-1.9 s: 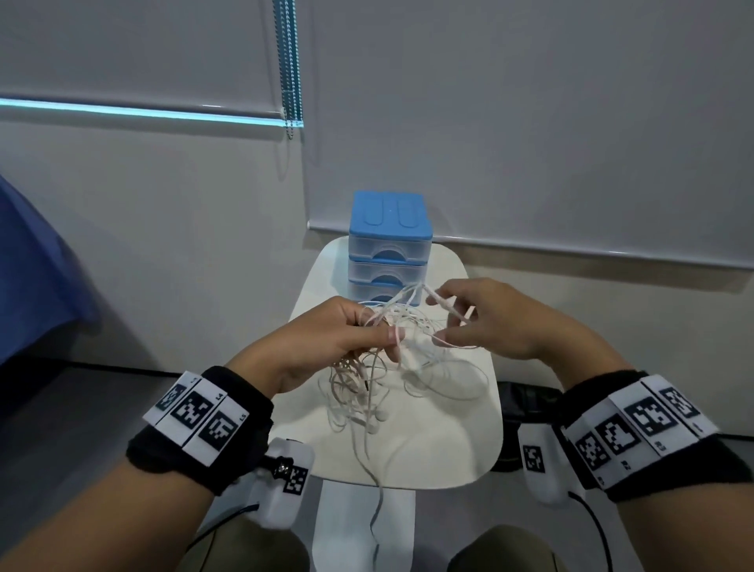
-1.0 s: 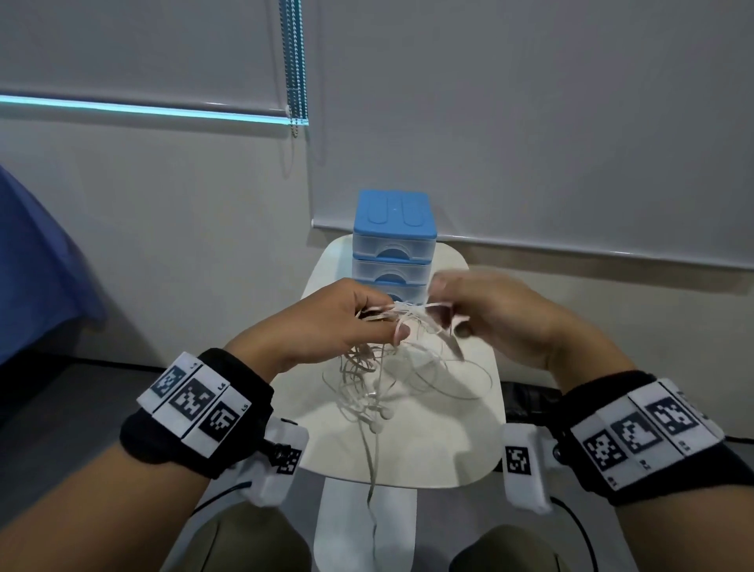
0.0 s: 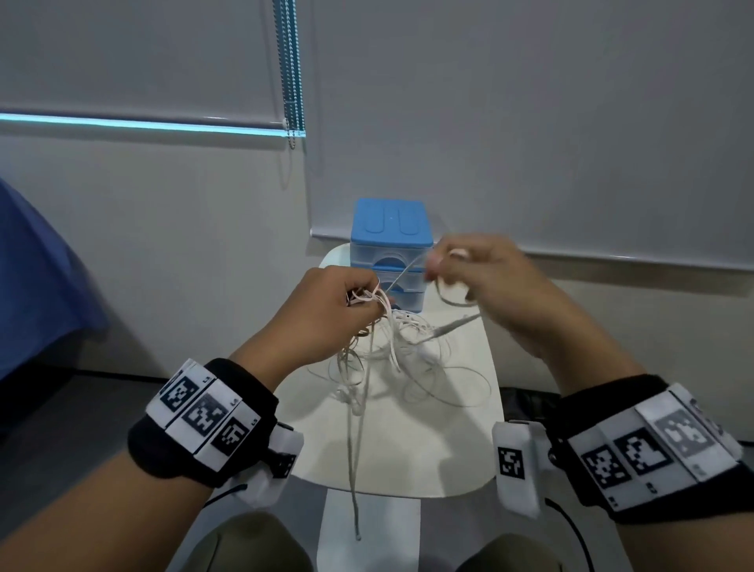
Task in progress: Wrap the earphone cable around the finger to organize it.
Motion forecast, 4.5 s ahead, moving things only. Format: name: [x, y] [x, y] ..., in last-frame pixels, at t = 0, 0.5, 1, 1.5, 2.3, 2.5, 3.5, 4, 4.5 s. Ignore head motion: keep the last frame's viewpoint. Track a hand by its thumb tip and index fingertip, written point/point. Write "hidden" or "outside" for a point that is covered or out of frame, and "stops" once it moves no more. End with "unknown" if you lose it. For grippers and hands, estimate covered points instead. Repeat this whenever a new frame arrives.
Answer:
white flat-cable earphones: [389, 318] [408, 324] [401, 336] [400, 350] [390, 343] [394, 339] [398, 337] [390, 346] [382, 292]
white thin-cable earphones: [353, 366] [363, 368] [350, 374] [352, 375] [353, 380] [352, 382] [361, 388] [358, 392] [354, 375]
left hand: [383, 303]/[374, 314] [394, 306]/[379, 318] [377, 316]/[379, 316] [389, 311]/[379, 319] [371, 287]/[412, 298] [360, 277]/[406, 292] [388, 346]/[402, 309] [362, 308]/[389, 318] [357, 260]/[370, 255]
right hand: [428, 259]/[432, 282] [404, 287]/[431, 289] [544, 260]/[545, 275] [489, 330]/[497, 342] [429, 326]/[423, 348] [417, 344]/[415, 362] [401, 324]/[398, 341] [429, 290]/[420, 275] [391, 307]/[397, 336]

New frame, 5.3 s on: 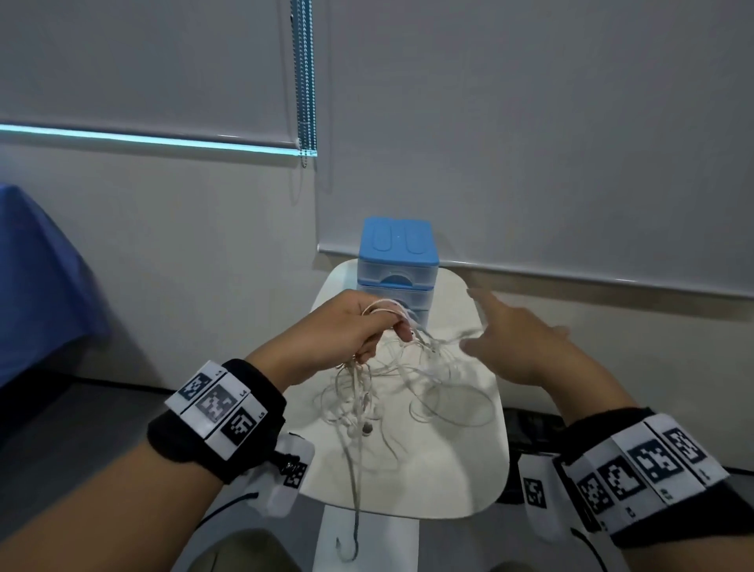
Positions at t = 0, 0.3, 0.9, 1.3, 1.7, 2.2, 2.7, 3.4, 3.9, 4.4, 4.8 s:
white flat-cable earphones: [383, 342] [404, 337] [396, 334] [406, 346] [400, 343] [411, 362] [396, 351] [448, 334] [448, 363] [420, 369] [423, 382]
white thin-cable earphones: [356, 403] [359, 410] [360, 402] [366, 403] [359, 398] [358, 403] [362, 404] [385, 412] [368, 420] [370, 421] [391, 432]
left hand: [396, 312]/[404, 342] [417, 316]/[414, 351] [398, 315]/[387, 343] [411, 308]/[401, 335] [399, 323]/[391, 344] [401, 316]/[380, 338] [412, 324]/[414, 338] [388, 361]/[394, 369] [390, 342]/[391, 357] [400, 346]/[402, 335] [419, 375]/[411, 369]
right hand: [459, 341]/[462, 285] [437, 314]/[414, 319] [554, 215]/[553, 221] [447, 278]/[448, 292] [555, 238]/[556, 247] [520, 298]/[535, 331] [394, 349]/[387, 325] [546, 275]/[549, 287] [497, 320]/[458, 340] [408, 350]/[415, 371] [422, 352]/[433, 361]

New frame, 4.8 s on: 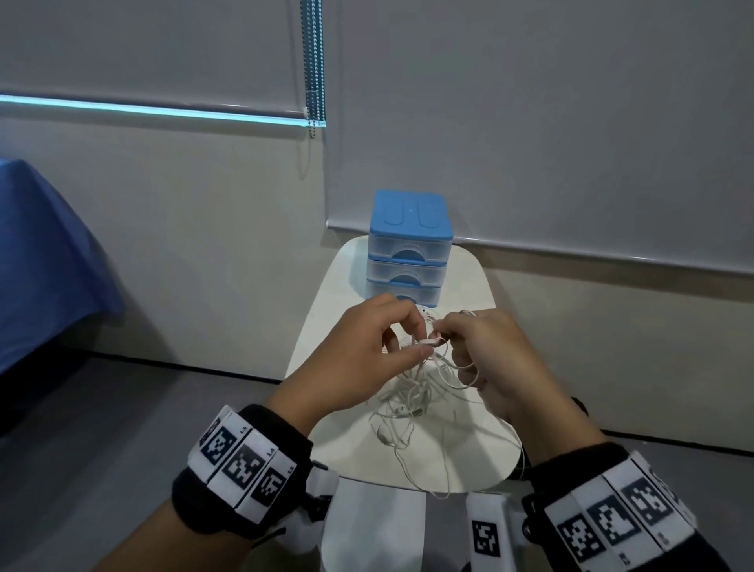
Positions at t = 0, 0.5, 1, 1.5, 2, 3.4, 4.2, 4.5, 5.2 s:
white flat-cable earphones: [436, 357] [429, 337] [430, 338] [421, 336] [415, 328] [405, 329] [400, 327] [399, 322] [403, 322]
white thin-cable earphones: [403, 407] [405, 399] [409, 396] [404, 388] [398, 374] stops
left hand: [433, 350]/[424, 344] [391, 298]/[388, 297] [420, 315]/[412, 327] [407, 303]/[406, 314] [386, 280]/[392, 291] [369, 290]/[377, 297] [388, 292]/[374, 303] [382, 295]/[368, 303] [383, 297]/[370, 299]
right hand: [435, 327]/[446, 337] [434, 332]/[448, 348] [430, 322]/[446, 339] [422, 319]/[421, 338] [421, 345]/[430, 344] [405, 326]/[418, 318] [394, 324]/[413, 326] [392, 318]/[408, 323] [415, 324]/[417, 324]

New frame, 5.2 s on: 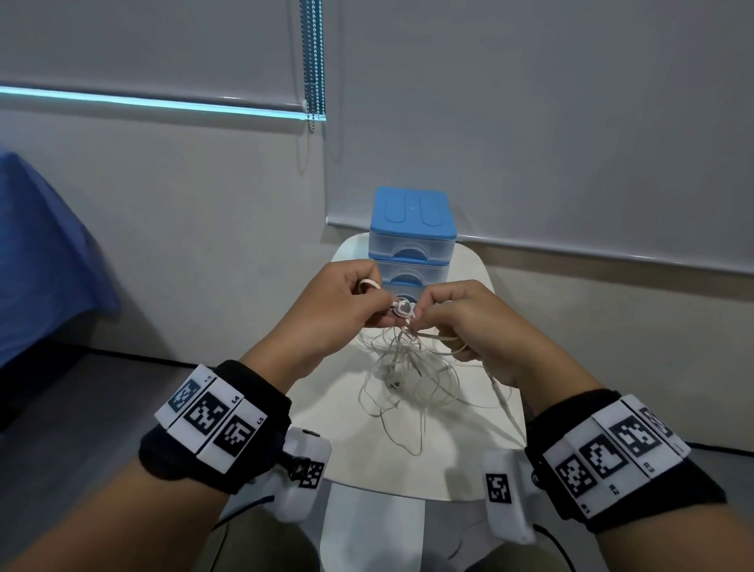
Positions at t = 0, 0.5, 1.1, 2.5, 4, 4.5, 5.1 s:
white flat-cable earphones: [406, 324] [418, 321] [439, 319] [518, 214] [465, 171] [454, 302] [438, 202]
white thin-cable earphones: [401, 375] [410, 376] [422, 398] [419, 372] [389, 355] [380, 417] [380, 417]
left hand: [385, 298]/[372, 301] [371, 276]/[359, 284] [439, 384]/[445, 307] [412, 330]/[419, 340] [397, 299]/[424, 240] [385, 346]/[400, 293] [358, 162]/[361, 190]
right hand: [418, 327]/[420, 327] [413, 310]/[432, 336] [425, 249]/[434, 273] [577, 128]/[567, 144] [490, 127]/[428, 159] [464, 252]/[454, 248] [502, 273]/[508, 287]

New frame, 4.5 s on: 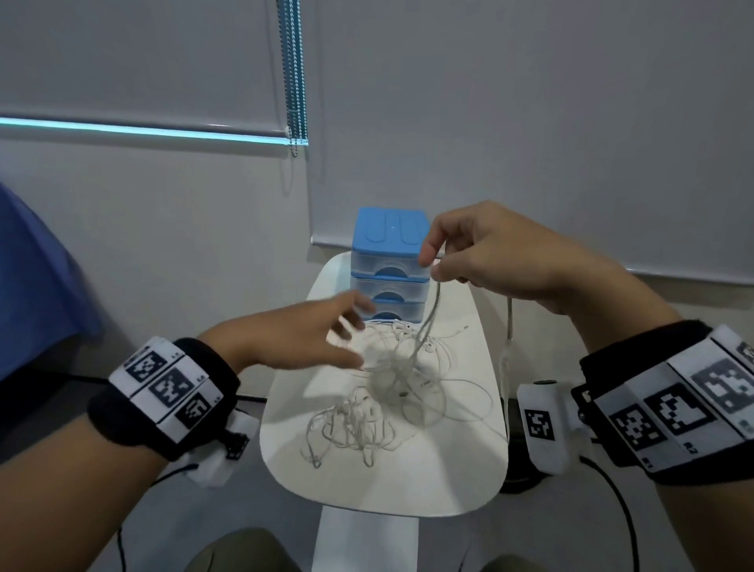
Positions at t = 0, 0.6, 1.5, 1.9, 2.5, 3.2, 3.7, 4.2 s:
white flat-cable earphones: [430, 318] [413, 224] [428, 238] [430, 288] [424, 336] [389, 282] [404, 337] [403, 369]
left hand: [366, 363]/[379, 311] [333, 188]/[335, 215] [498, 285]/[536, 297] [419, 280]/[422, 310] [443, 213]/[438, 264] [309, 243]/[320, 256] [340, 305]/[340, 313] [345, 324]/[342, 307]
right hand: [436, 270]/[427, 267] [476, 288]/[482, 302] [499, 80]/[479, 135] [589, 214]/[590, 229] [481, 342]/[447, 310] [461, 305]/[454, 313] [438, 350]/[442, 339] [438, 377]/[434, 351]

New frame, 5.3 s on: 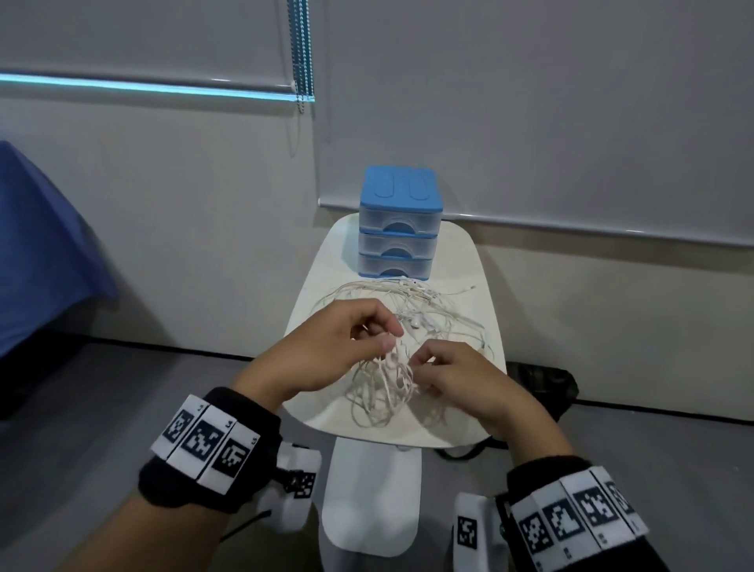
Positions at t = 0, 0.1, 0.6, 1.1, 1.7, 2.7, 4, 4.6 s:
white thin-cable earphones: [383, 380] [384, 382] [370, 399] [370, 400] [376, 355] [359, 311] [392, 243] [414, 218]
left hand: [392, 343]/[399, 337] [387, 334]/[396, 327] [361, 353]/[378, 331] [362, 367]/[373, 336] [381, 335]/[383, 300] [332, 291]/[337, 288] [350, 244]/[357, 269] [366, 50]/[390, 161]
right hand: [409, 374]/[413, 380] [413, 355]/[419, 385] [415, 374]/[410, 382] [391, 384]/[391, 369] [390, 348]/[407, 358] [586, 228]/[597, 240] [457, 169]/[469, 189] [429, 259]/[443, 278]

